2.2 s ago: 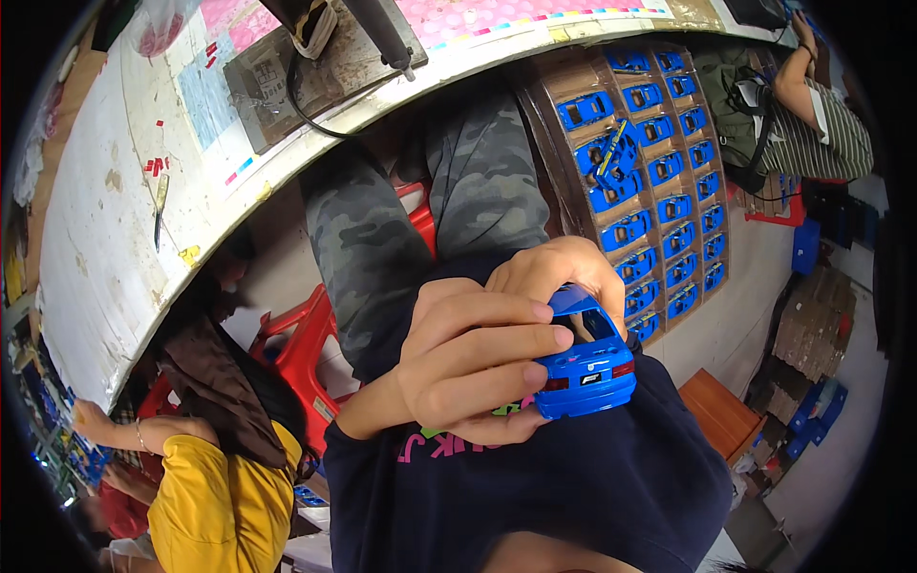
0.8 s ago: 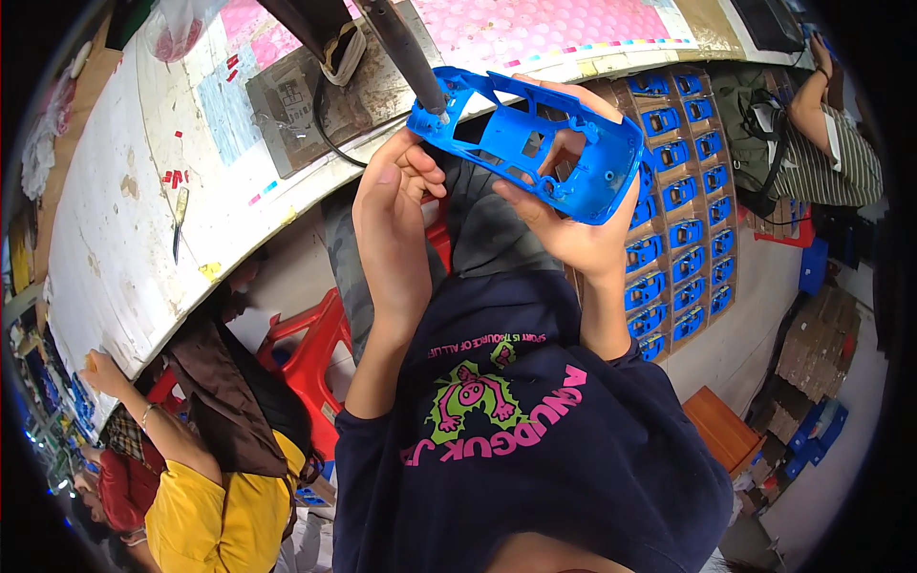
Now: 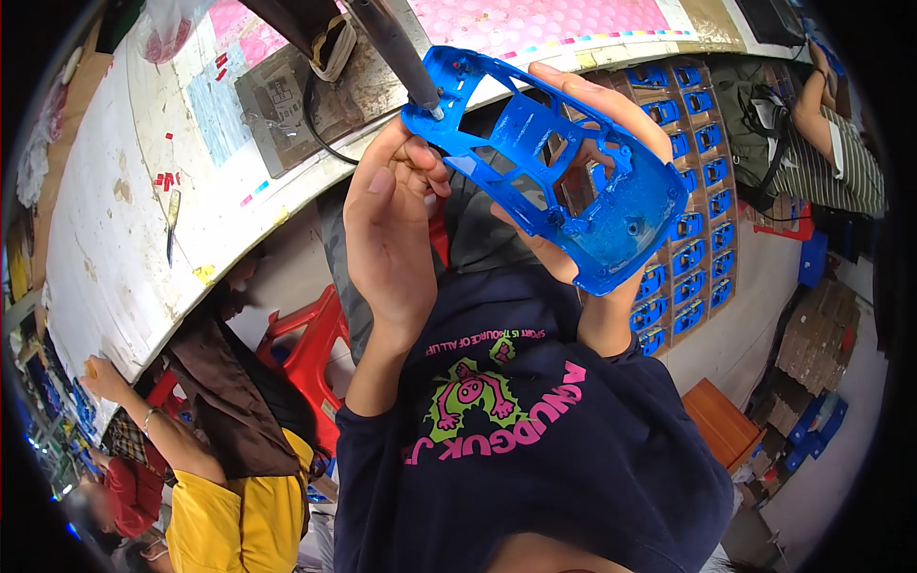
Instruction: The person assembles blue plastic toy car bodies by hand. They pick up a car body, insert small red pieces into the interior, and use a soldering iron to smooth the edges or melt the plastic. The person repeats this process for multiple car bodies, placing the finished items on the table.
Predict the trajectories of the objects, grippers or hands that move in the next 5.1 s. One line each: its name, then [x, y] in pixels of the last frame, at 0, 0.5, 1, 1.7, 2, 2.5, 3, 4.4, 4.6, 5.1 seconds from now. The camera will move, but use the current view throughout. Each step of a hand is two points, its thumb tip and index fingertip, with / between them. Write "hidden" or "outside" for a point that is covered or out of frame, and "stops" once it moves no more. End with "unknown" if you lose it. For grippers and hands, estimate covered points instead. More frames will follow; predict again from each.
blue toy car body: [545, 165] [546, 168] [545, 167] [544, 172] [546, 169] [526, 223] [228, 337] [117, 278] stops
blue toy car body: hidden hidden hidden hidden hidden hidden outside [763, 262] [675, 356] [556, 401]
left hand: [370, 172]/[413, 108] [374, 173]/[417, 106] [372, 167]/[419, 104] [368, 175]/[415, 109] [369, 175]/[414, 107] [458, 255]/[460, 207] [190, 356]/[216, 274] [188, 224]/[175, 217] [329, 289]/[301, 274] [468, 351]/[462, 332]
right hand: [509, 195]/[562, 83] [508, 197]/[575, 88] [506, 193]/[573, 85] [505, 193]/[575, 90] [508, 190]/[575, 89] [511, 261]/[554, 197] [604, 177]/[624, 116] [792, 261]/[760, 212] [716, 350]/[658, 319] [588, 426]/[564, 353]

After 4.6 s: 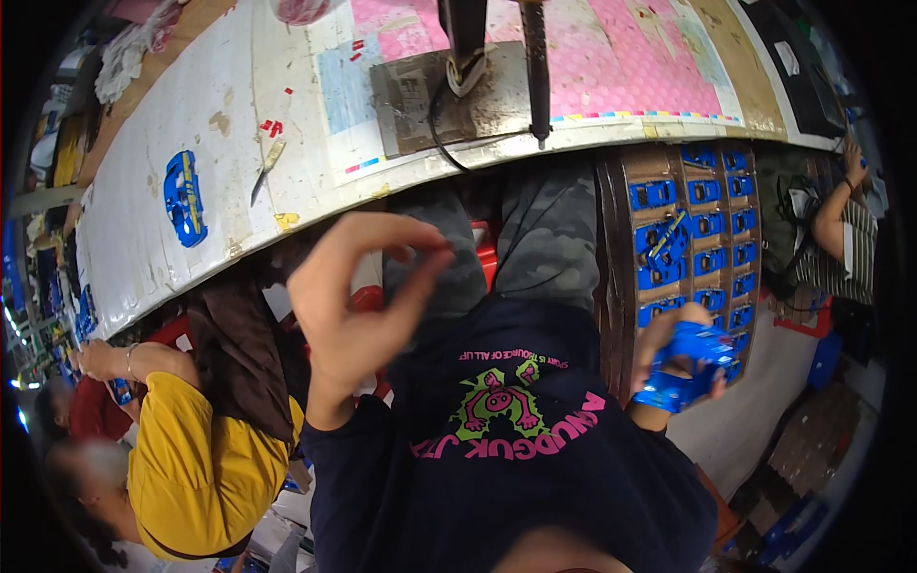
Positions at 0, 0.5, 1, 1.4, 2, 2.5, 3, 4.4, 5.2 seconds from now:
blue toy car body: [688, 365] [604, 363] [603, 364] [600, 372] [597, 359] [623, 357] [661, 345] [593, 183] [613, 182]
small red plastic piece: hidden [545, 314] [565, 336] [574, 351] [564, 356] [593, 374] [609, 378] hidden hidden
left hand: [431, 251]/[422, 227] [534, 326]/[536, 307] [553, 351]/[561, 326] [562, 362]/[568, 342] [558, 369]/[562, 340] [576, 401]/[600, 333] [589, 387]/[608, 361] [493, 187]/[510, 172] [475, 157]/[524, 138]
right hand: [718, 395]/[674, 354] [603, 432]/[595, 362] [572, 413]/[597, 358] [574, 412]/[594, 358] [574, 409]/[584, 360] [597, 419]/[608, 345] [646, 401]/[608, 323] [576, 214]/[615, 162] [561, 223]/[640, 137]

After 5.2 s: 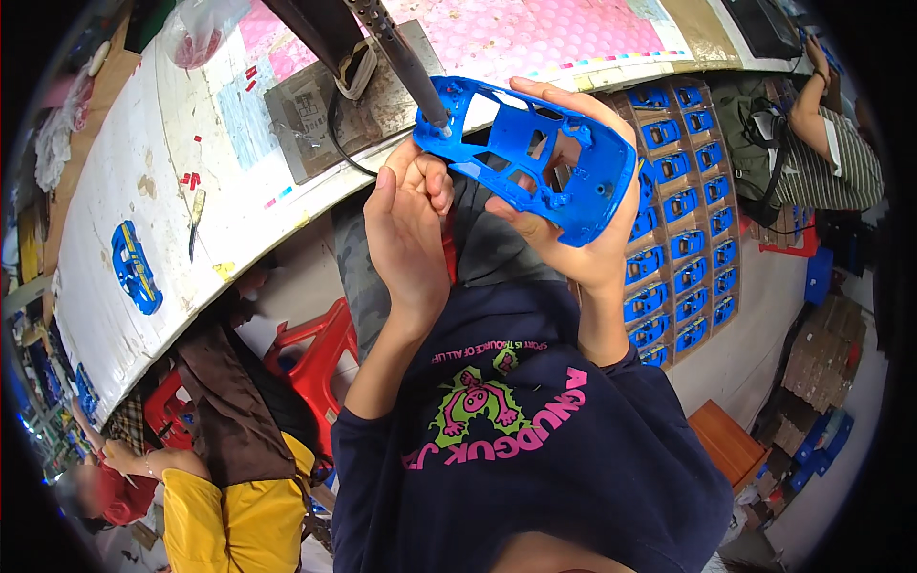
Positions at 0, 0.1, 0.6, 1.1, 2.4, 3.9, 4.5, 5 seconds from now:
blue toy car body: [524, 156] [529, 159] [536, 167] [539, 166] [522, 166] [351, 316] [138, 219] [140, 238]
left hand: [376, 164]/[434, 125] [375, 161]/[436, 120] [369, 164]/[434, 121] [370, 163]/[438, 122] [420, 175]/[452, 155] [372, 334]/[289, 296] [152, 204]/[125, 197] [196, 182]/[190, 182]
right hand: [483, 214]/[556, 92] [484, 218]/[560, 93] [492, 219]/[573, 97] [493, 218]/[574, 97] [490, 213]/[554, 113] [464, 320]/[391, 312] [430, 317]/[402, 318] [439, 303]/[417, 308]

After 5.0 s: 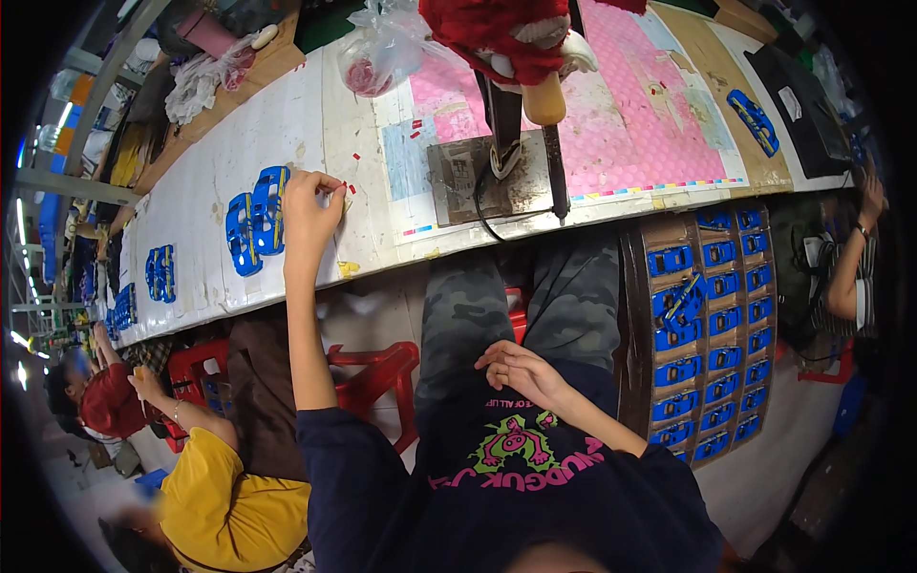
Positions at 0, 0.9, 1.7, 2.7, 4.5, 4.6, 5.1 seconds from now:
blue toy car body: [752, 122] [752, 122] [754, 123] [606, 377] [622, 366] [624, 367] [628, 374]
small red plastic piece: hidden hidden [346, 213] [569, 380] [594, 412] stops
left hand: [340, 188]/[335, 185] [352, 155]/[347, 152] [327, 213]/[342, 217] [558, 379]/[564, 371] [574, 440]/[589, 374] [578, 439]/[592, 381] [574, 421]/[595, 402]
right hand: [508, 356]/[488, 355] [585, 328]/[570, 325] [773, 139]/[761, 137] [600, 444]/[595, 357] [630, 457]/[608, 381] [634, 454]/[607, 379] [640, 454]/[605, 373]

